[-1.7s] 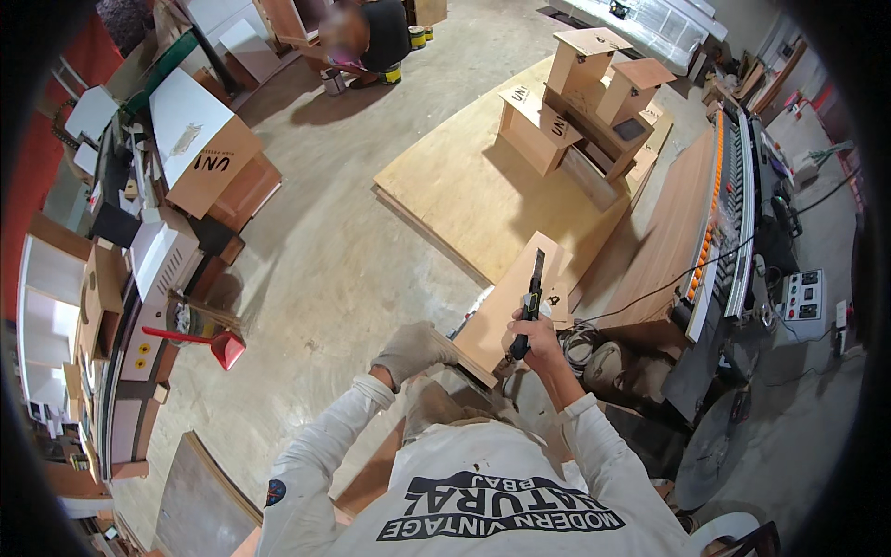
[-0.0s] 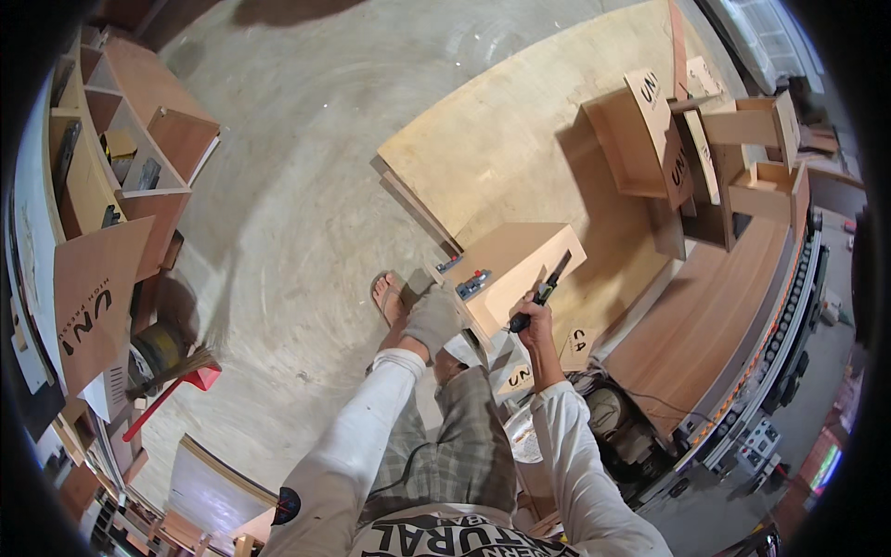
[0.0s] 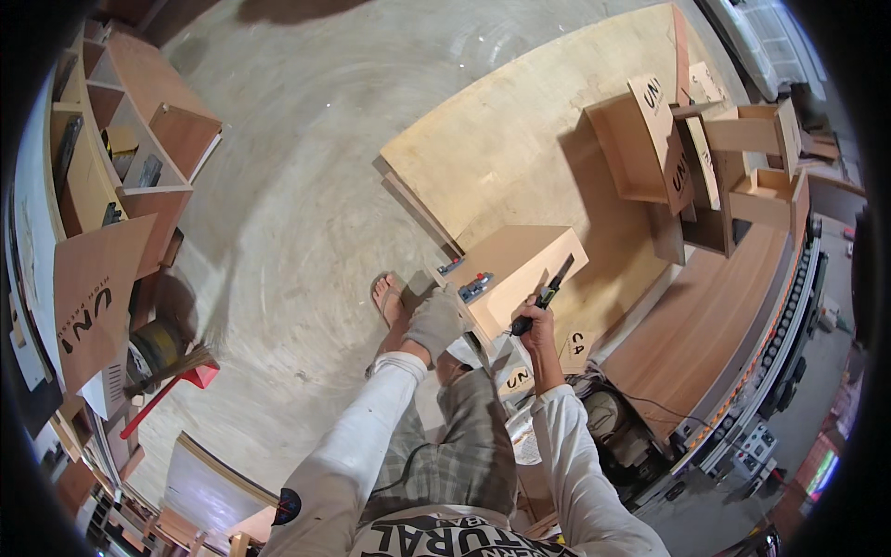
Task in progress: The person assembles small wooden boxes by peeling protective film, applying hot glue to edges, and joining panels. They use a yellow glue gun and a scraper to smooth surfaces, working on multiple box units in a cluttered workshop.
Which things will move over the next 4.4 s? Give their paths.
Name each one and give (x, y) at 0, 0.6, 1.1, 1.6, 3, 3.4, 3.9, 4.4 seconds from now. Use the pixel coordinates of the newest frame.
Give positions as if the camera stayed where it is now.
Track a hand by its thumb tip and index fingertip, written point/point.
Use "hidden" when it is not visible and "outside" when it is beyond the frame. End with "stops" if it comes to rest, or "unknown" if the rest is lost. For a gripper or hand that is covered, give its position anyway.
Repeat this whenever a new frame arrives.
black utility knife: (543, 297) (549, 289) (590, 419) (716, 507) (484, 325) (483, 322) (496, 319) (534, 361)
wooden drawer box with metal fitting: (512, 278) (532, 269) (533, 276) (535, 274) (521, 277) stops
left hand: (470, 319)/(450, 291) (484, 319)/(464, 289) (476, 304)/(457, 283) (476, 296)/(467, 280) (486, 309)/(482, 312) (484, 310)/(481, 313) stops
right hand: (522, 309)/(530, 300) (532, 300)/(538, 291) (582, 434)/(591, 425) (707, 500)/(714, 488) (507, 344)/(493, 316) (505, 342)/(490, 314) (526, 362)/(514, 334) (545, 385)/(534, 353)

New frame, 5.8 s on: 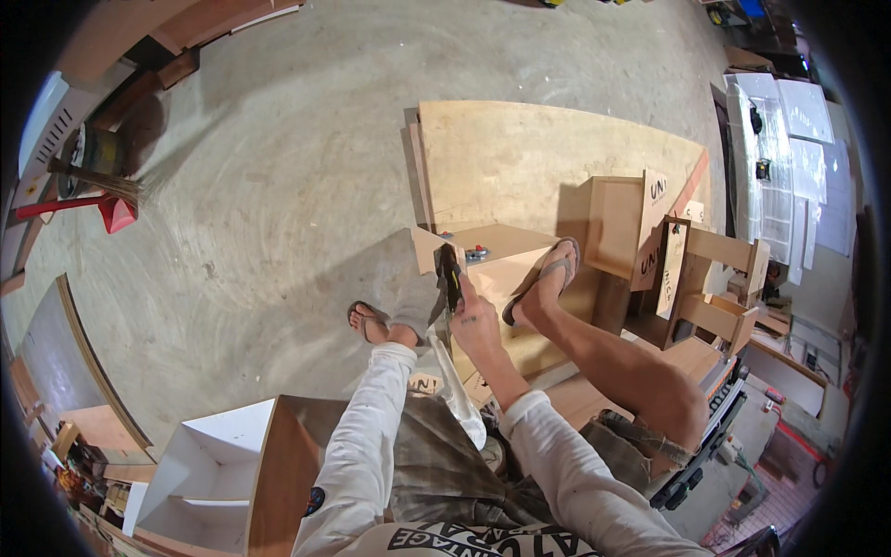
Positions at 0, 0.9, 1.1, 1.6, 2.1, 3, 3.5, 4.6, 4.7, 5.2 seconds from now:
black utility knife: (452, 278) (473, 338) (474, 320) (450, 276) (457, 304) (448, 270) (453, 292) (449, 276) (450, 275) (454, 320)
left hand: (441, 280)/(431, 284) (439, 283)/(429, 264) (443, 289)/(441, 266) (441, 292)/(436, 273) (439, 296)/(428, 299) (432, 297)/(423, 298) (435, 297)/(426, 299) (432, 296)/(422, 299) stops
right hand: (463, 305)/(464, 274) (480, 363)/(480, 335) (482, 350)/(482, 319) (460, 294)/(460, 267) (463, 349)/(464, 316) (455, 291)/(457, 262) (458, 317)/(459, 286) (454, 301)/(457, 274) (456, 300)/(459, 273) (457, 356)/(459, 330)

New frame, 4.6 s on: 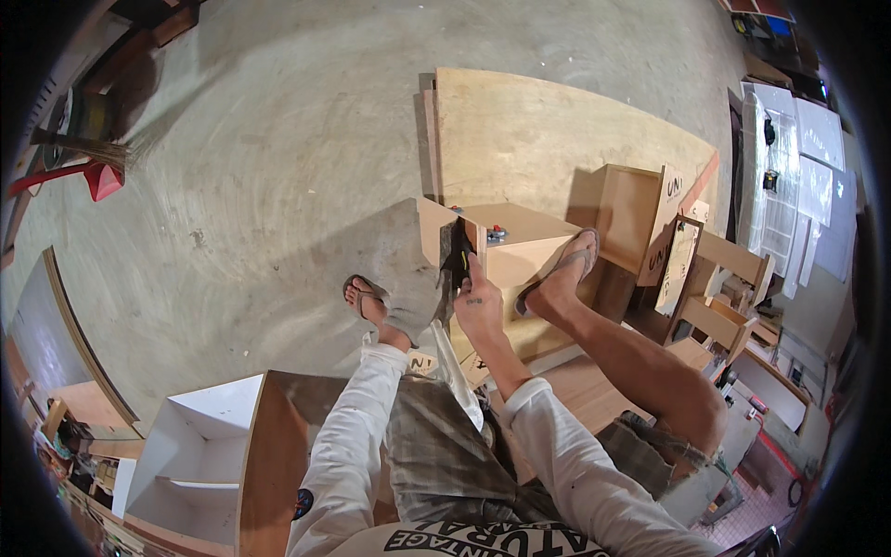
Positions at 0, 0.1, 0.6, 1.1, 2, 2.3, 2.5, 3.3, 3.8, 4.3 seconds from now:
black utility knife: (464, 258) (464, 257) (463, 304) (467, 259) (470, 351) (470, 285) (469, 277) (462, 308) (447, 295) (454, 277)
left hand: (442, 278)/(430, 280) (442, 276)/(431, 276) (443, 271)/(427, 278) (442, 279)/(430, 280) (435, 276)/(434, 244) (439, 277)/(433, 249) (440, 275)/(437, 247) (417, 278)/(415, 252) stops
right hand: (467, 285)/(472, 256) (469, 284)/(474, 255) (464, 343)/(467, 315) (472, 289)/(474, 256) (470, 377)/(476, 350) (472, 316)/(478, 284) (469, 313)/(475, 275) (449, 341)/(465, 308) (438, 331)/(455, 293) (447, 308)/(461, 275)

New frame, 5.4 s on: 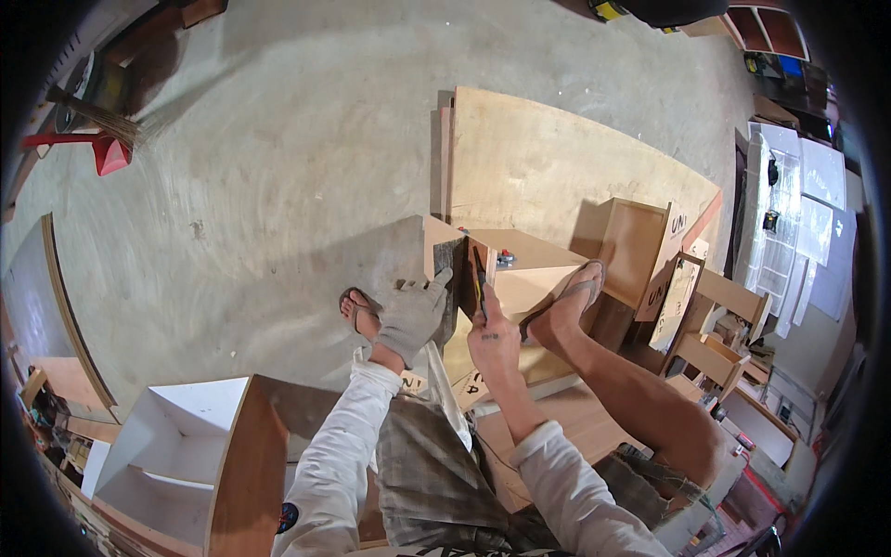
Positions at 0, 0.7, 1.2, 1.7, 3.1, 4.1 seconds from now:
black utility knife: (479, 285) (464, 300) (483, 311) (468, 267) (485, 301) (472, 366)
right hand: (480, 315)/(486, 285) (459, 327)/(466, 299) (481, 341)/(488, 312) (471, 285)/(475, 264) (487, 342)/(491, 313) (470, 378)/(470, 360)

